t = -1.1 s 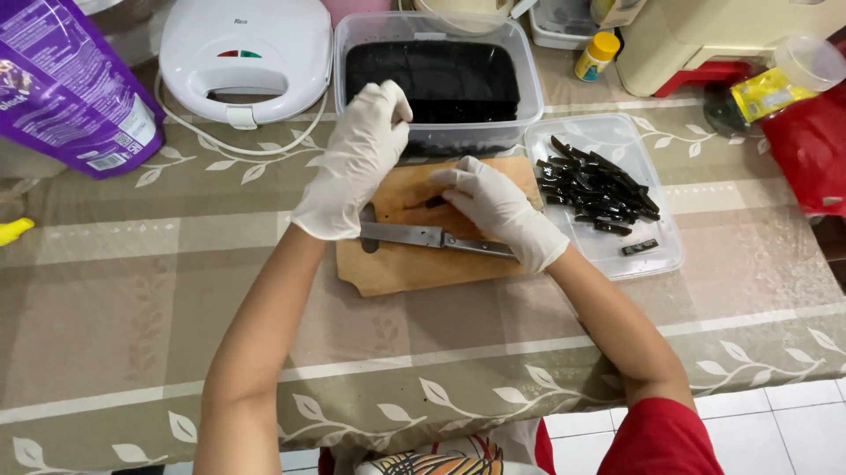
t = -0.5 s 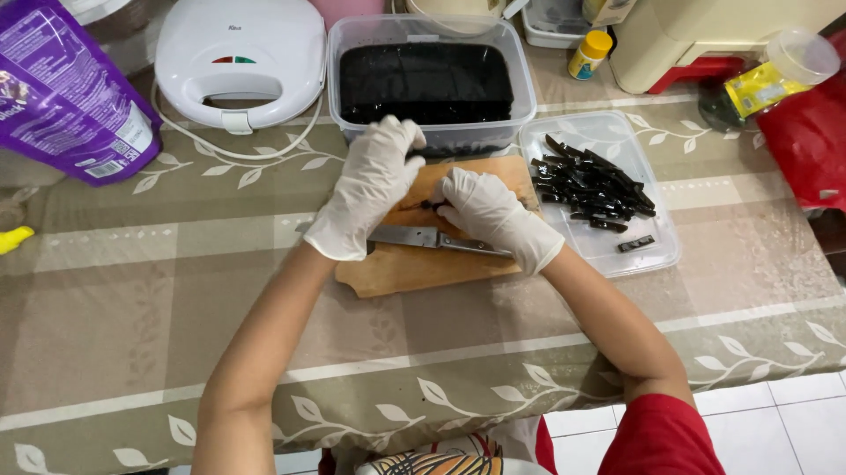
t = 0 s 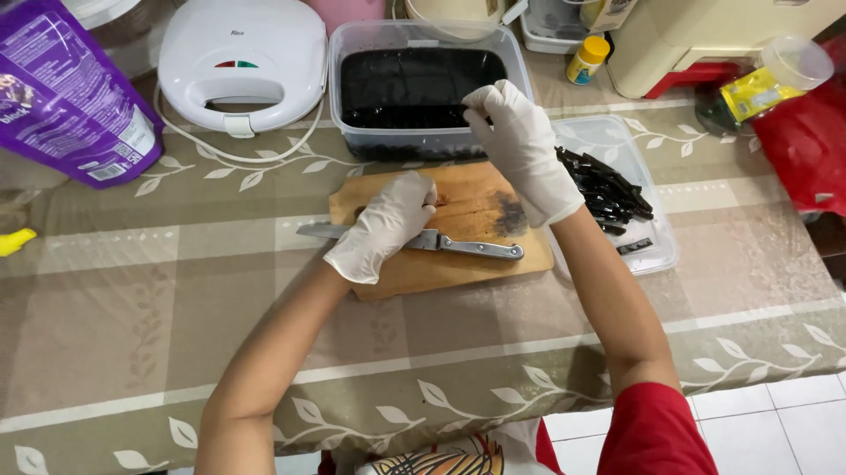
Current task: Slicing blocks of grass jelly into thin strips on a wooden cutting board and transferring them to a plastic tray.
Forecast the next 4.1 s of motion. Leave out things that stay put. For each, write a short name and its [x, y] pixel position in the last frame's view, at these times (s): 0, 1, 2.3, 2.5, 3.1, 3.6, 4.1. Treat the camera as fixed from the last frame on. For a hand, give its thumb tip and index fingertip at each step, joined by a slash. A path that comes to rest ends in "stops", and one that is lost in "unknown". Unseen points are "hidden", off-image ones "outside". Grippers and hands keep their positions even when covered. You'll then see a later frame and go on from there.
short black grass jelly strip: [634, 245] [634, 245] [633, 243] [631, 244] [637, 243] [652, 226] [558, 201]
left hand: [433, 207]/[431, 204] [405, 114]/[418, 104] [624, 255]/[615, 231] [621, 256]/[607, 228] [615, 244]/[616, 229] [631, 229]/[632, 217] [548, 200]/[544, 194]
right hand: [468, 119]/[473, 108] [619, 206]/[612, 190] [644, 256]/[639, 241] [643, 256]/[638, 241] [638, 255]/[635, 238] [625, 244]/[617, 226] [565, 209]/[552, 201]

